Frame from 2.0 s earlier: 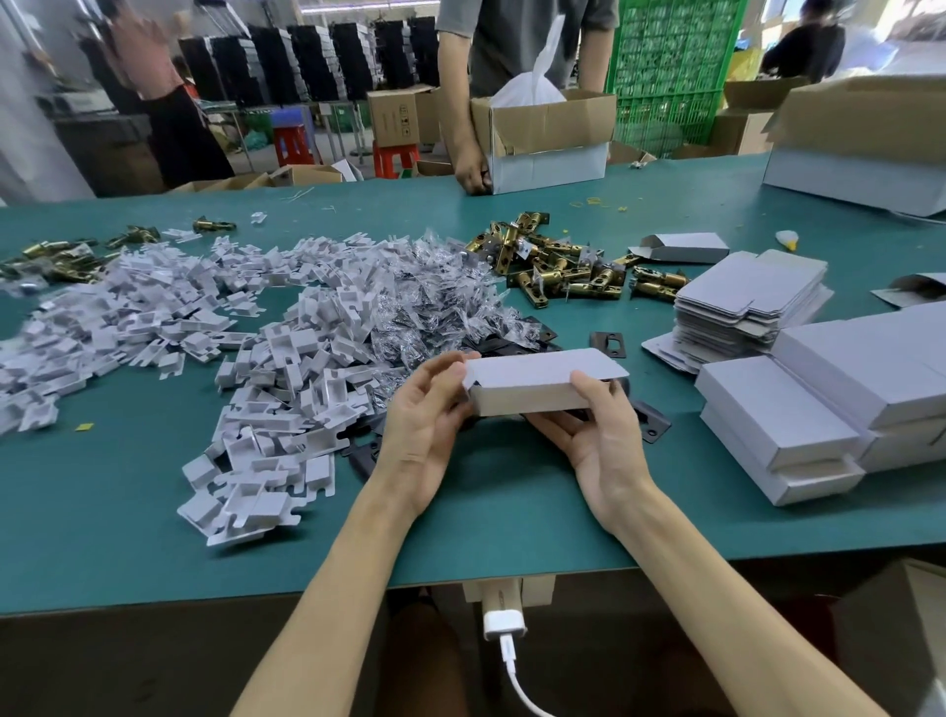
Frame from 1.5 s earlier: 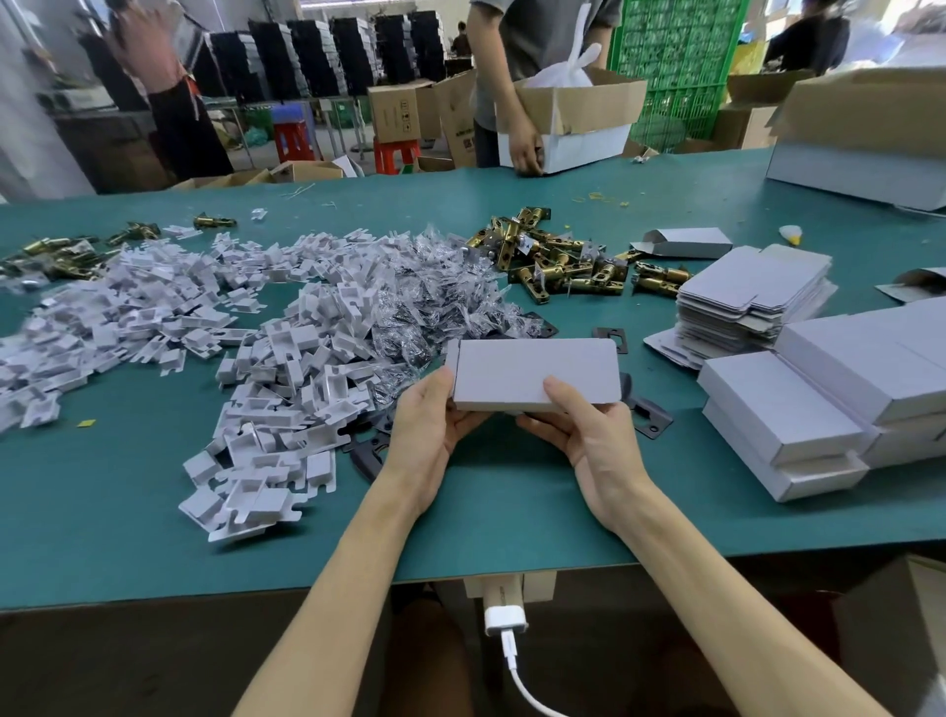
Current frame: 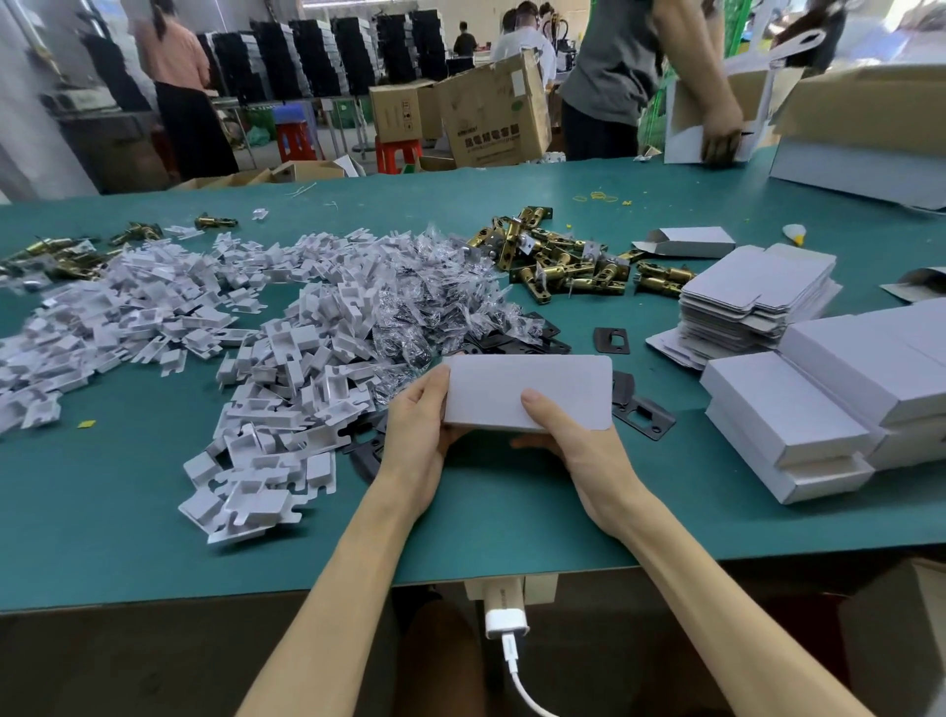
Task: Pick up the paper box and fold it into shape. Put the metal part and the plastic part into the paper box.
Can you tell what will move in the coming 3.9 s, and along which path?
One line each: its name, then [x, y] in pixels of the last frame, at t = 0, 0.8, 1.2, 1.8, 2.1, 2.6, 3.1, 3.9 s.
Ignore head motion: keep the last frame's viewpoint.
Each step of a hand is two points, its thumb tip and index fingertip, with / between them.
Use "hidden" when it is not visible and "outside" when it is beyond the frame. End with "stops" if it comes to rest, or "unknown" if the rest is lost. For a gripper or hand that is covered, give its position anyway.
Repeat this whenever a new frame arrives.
small white paper box: [528, 392] [529, 395] [531, 394] [523, 386] [544, 376] [524, 368] [469, 352] [485, 352]
brass door latch: hidden hidden hidden hidden hidden hidden [556, 270] [540, 292]
left hand: [446, 369]/[473, 367] [451, 373]/[474, 369] [467, 378]/[479, 365] [455, 376]/[472, 362] [478, 371]/[504, 379] [533, 412]/[521, 382] [478, 372]/[475, 365] [497, 376]/[484, 361]
right hand: [525, 395]/[527, 380] [524, 400]/[524, 388] [523, 399]/[522, 388] [502, 423]/[570, 341] [519, 398]/[555, 358] [526, 392]/[531, 374] [564, 276]/[566, 255] [546, 280]/[557, 292]

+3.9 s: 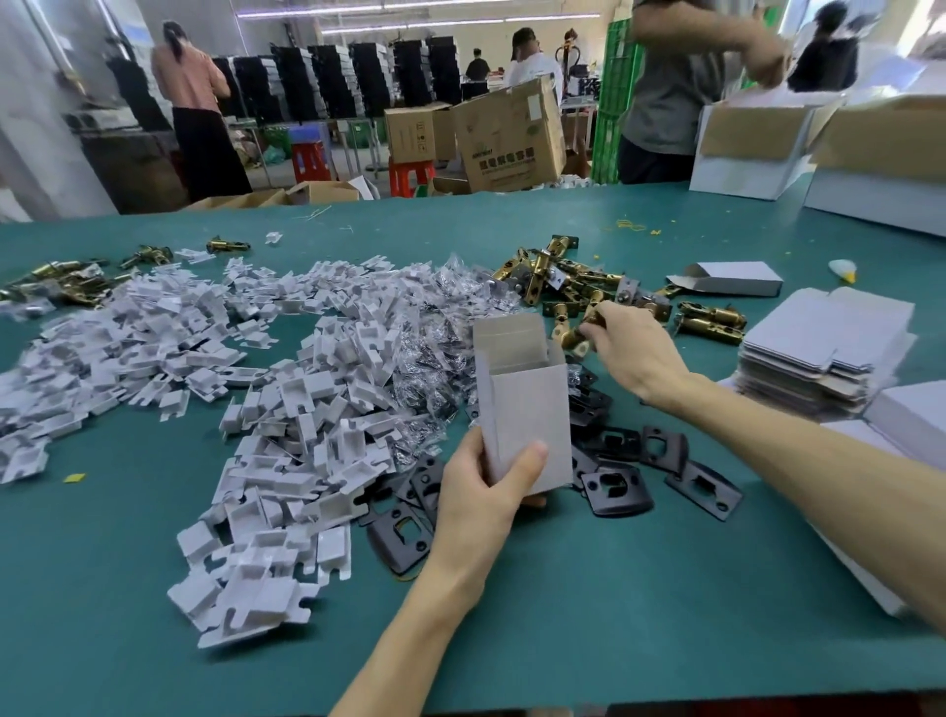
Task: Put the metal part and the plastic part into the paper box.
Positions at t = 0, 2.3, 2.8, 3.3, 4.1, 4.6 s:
small white paper box: [526, 414] hidden hidden [535, 476] [532, 451] [533, 452]
white plastic insert: hidden [332, 449] [386, 415] [390, 355] [515, 314] [504, 346]
right hand: [585, 323]/[597, 336] [371, 472]/[345, 465] [402, 412]/[377, 428] [403, 376]/[382, 350] [482, 351]/[502, 308] [487, 363]/[491, 341]

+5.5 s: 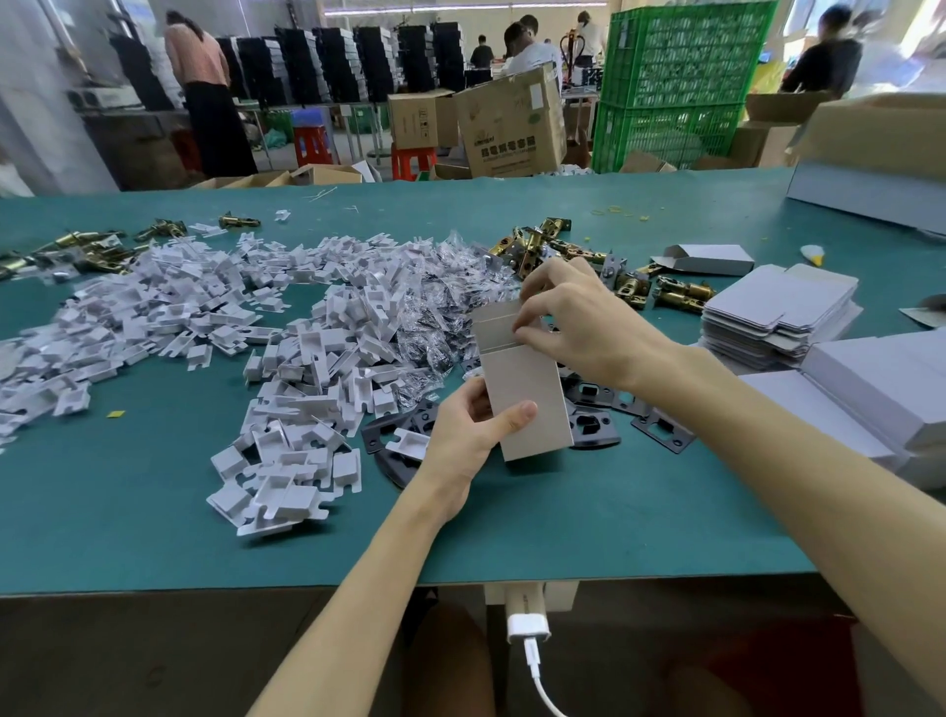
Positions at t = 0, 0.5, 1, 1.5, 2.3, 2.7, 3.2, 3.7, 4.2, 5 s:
small white paper box: [523, 390] [514, 387] [529, 390] [527, 389] [531, 391] [531, 393] [538, 365] [542, 367] [535, 390] [535, 392]
black metal strike plate: [591, 429] [587, 429] [598, 417] [586, 383] [510, 321] hidden hidden hidden hidden hidden
small clear bag of screws: hidden hidden hidden hidden hidden hidden hidden [439, 346] [472, 289] hidden
left hand: [532, 407]/[518, 378] [523, 402]/[508, 375] [535, 413]/[523, 379] [534, 409]/[520, 378] [538, 412]/[524, 380] [539, 410]/[524, 382] [509, 437]/[513, 433] [515, 426]/[513, 435] [542, 411]/[523, 389] [544, 410]/[526, 384]
right hand: [518, 330]/[521, 332] [568, 438]/[589, 416] [572, 433]/[589, 397] [580, 394]/[586, 371] [505, 299]/[511, 304] [522, 316]/[513, 322] [445, 388]/[439, 390] [454, 373]/[442, 382] [503, 265]/[482, 252] [570, 327]/[541, 350]

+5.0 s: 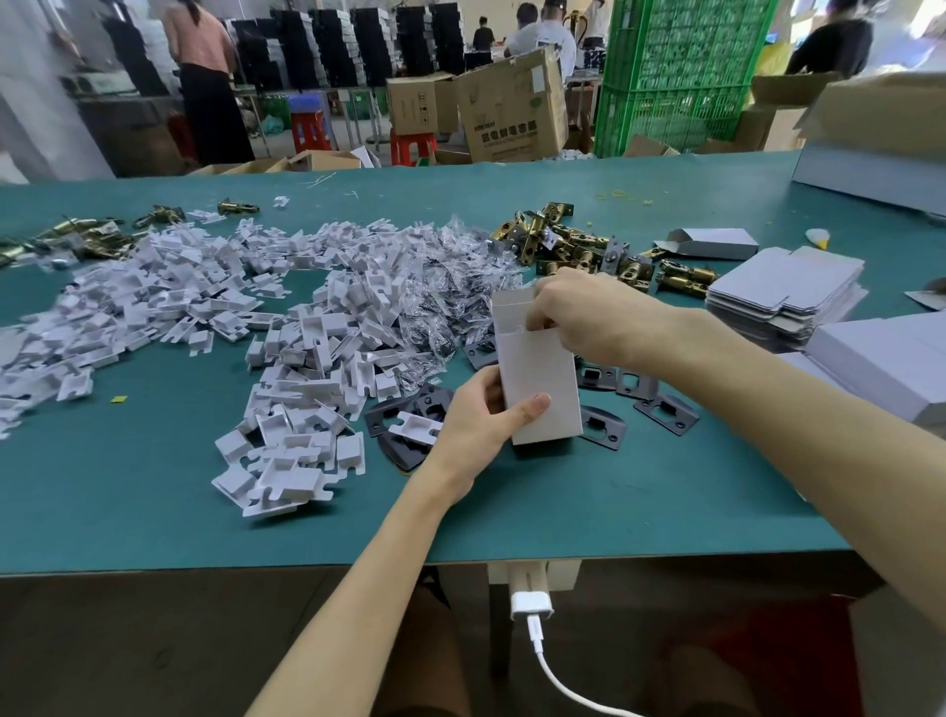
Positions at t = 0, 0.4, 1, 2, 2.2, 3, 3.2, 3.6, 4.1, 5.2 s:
small white paper box: [538, 374] [539, 375] [536, 377] [532, 402] [546, 433] [549, 450] [540, 446] stops
left hand: [547, 392]/[528, 367] [549, 393]/[529, 368] [545, 397]/[528, 373] [522, 374]/[515, 338] [509, 369]/[526, 379] [519, 372]/[536, 376] [514, 381]/[521, 378] [511, 377]/[523, 373] [509, 376]/[524, 371] [507, 374]/[531, 372]
right hand: [574, 308]/[544, 332] [557, 316]/[532, 332] [545, 338]/[553, 337] [550, 373]/[551, 349] [555, 374]/[548, 378] [543, 386]/[550, 380] [532, 399]/[545, 378] [537, 401]/[549, 394] [539, 399]/[546, 391] [545, 389]/[549, 394]

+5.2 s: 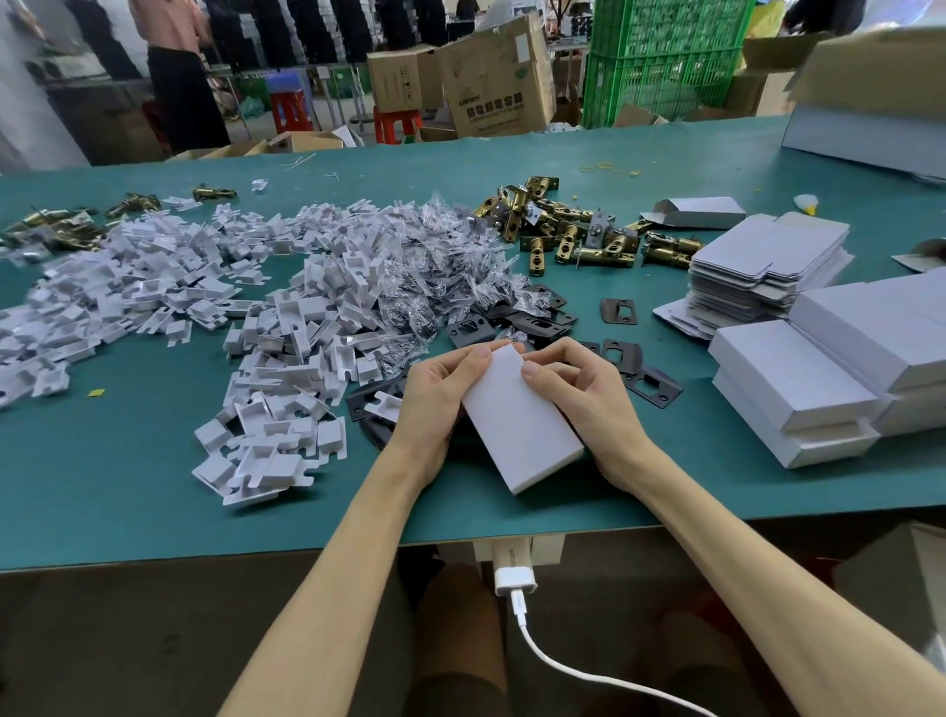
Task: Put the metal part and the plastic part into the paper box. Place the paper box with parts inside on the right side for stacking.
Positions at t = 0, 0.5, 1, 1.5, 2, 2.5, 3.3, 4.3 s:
small white paper box: [520, 418] [533, 417] [534, 414] [542, 398] [552, 385] [557, 379] [547, 371] [789, 330]
left hand: [487, 353]/[511, 349] [502, 363]/[519, 349] [502, 361]/[517, 352] [499, 353]/[514, 344] [533, 359]/[515, 328] [560, 420]/[523, 321] [555, 445]/[522, 319] [524, 392]/[534, 369]
right hand: [524, 366]/[529, 371] [536, 361]/[535, 356] [538, 358]/[536, 349] [556, 348]/[551, 345] [577, 339]/[571, 335] [585, 340]/[573, 342] [501, 384]/[564, 334] [753, 342]/[774, 331]

